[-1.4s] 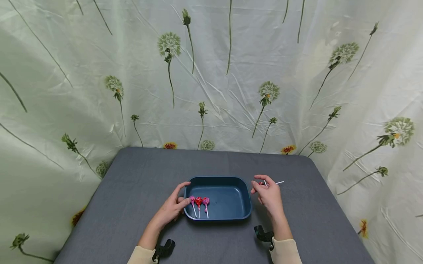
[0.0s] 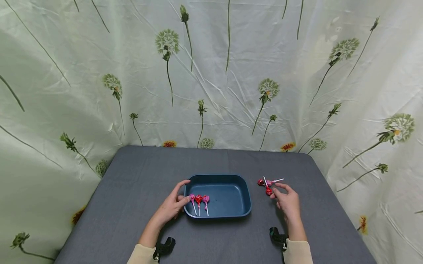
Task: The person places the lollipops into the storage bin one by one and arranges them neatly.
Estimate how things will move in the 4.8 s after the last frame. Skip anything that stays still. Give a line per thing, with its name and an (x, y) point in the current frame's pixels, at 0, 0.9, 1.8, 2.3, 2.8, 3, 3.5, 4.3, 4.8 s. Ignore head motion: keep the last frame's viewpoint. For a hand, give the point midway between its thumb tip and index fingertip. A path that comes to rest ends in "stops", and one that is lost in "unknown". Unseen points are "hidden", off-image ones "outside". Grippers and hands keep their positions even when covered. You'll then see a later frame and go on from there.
right hand: (273, 188) (269, 190) (266, 196) (267, 196) (268, 195) (268, 194) (268, 192) (273, 189) (277, 191)

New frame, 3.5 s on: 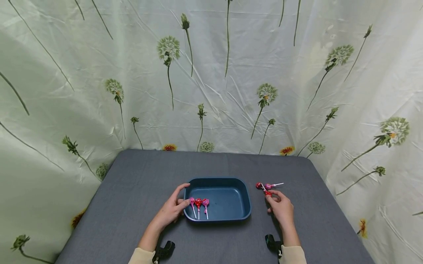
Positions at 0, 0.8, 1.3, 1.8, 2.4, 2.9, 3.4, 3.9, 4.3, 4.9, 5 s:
red lollipop with white stick: (266, 192) (266, 194) (269, 195) (271, 195) (269, 191) (260, 188) (244, 189) (226, 197) (217, 201) (214, 204) (213, 205)
right hand: (267, 195) (273, 192) (276, 194) (274, 193) (271, 189) (261, 185) (244, 186) (224, 194) (215, 198) (211, 202) (211, 202)

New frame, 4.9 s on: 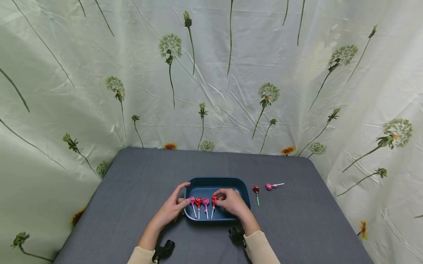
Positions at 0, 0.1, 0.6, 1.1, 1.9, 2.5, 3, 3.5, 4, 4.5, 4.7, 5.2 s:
right hand: (212, 201) (211, 202) (210, 203) (209, 202) (215, 193) (227, 184) (236, 180) (258, 176) (261, 180) (258, 187) (257, 188) (255, 188)

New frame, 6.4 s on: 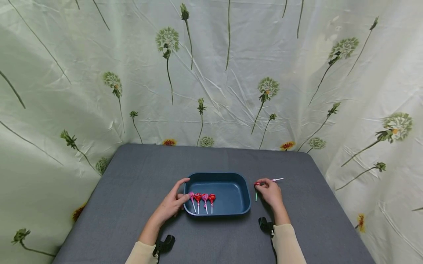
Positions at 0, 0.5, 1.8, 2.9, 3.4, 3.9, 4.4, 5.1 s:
dark red lollipop with green stick: (257, 187) (259, 185) (250, 181) (232, 185) (226, 188) (222, 193) (219, 197) (219, 199)
right hand: (256, 186) (258, 183) (249, 177) (229, 182) (223, 186) (219, 191) (217, 195) (216, 198)

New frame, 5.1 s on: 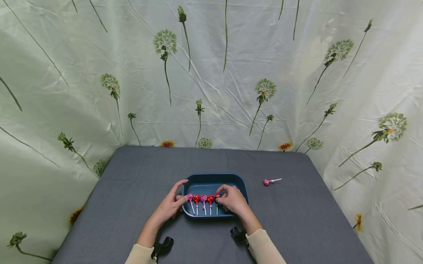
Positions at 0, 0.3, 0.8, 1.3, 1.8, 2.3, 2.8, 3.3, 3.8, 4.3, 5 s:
right hand: (215, 199) (214, 200) (214, 200) (215, 198) (217, 191) (231, 181) (252, 171) (263, 168) (268, 170) (269, 175) (266, 183)

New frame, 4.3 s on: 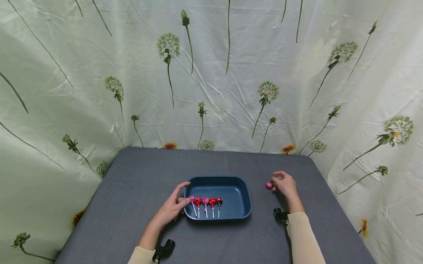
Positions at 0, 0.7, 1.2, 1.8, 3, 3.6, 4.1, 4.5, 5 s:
pink lollipop with white stick: (271, 185) (270, 187) (268, 188) (265, 189) (252, 187) (237, 190) (227, 195) (226, 197) (226, 201)
right hand: (272, 178) (269, 186) (265, 188) (263, 188) (250, 183) (234, 186) (224, 191) (224, 194) (223, 200)

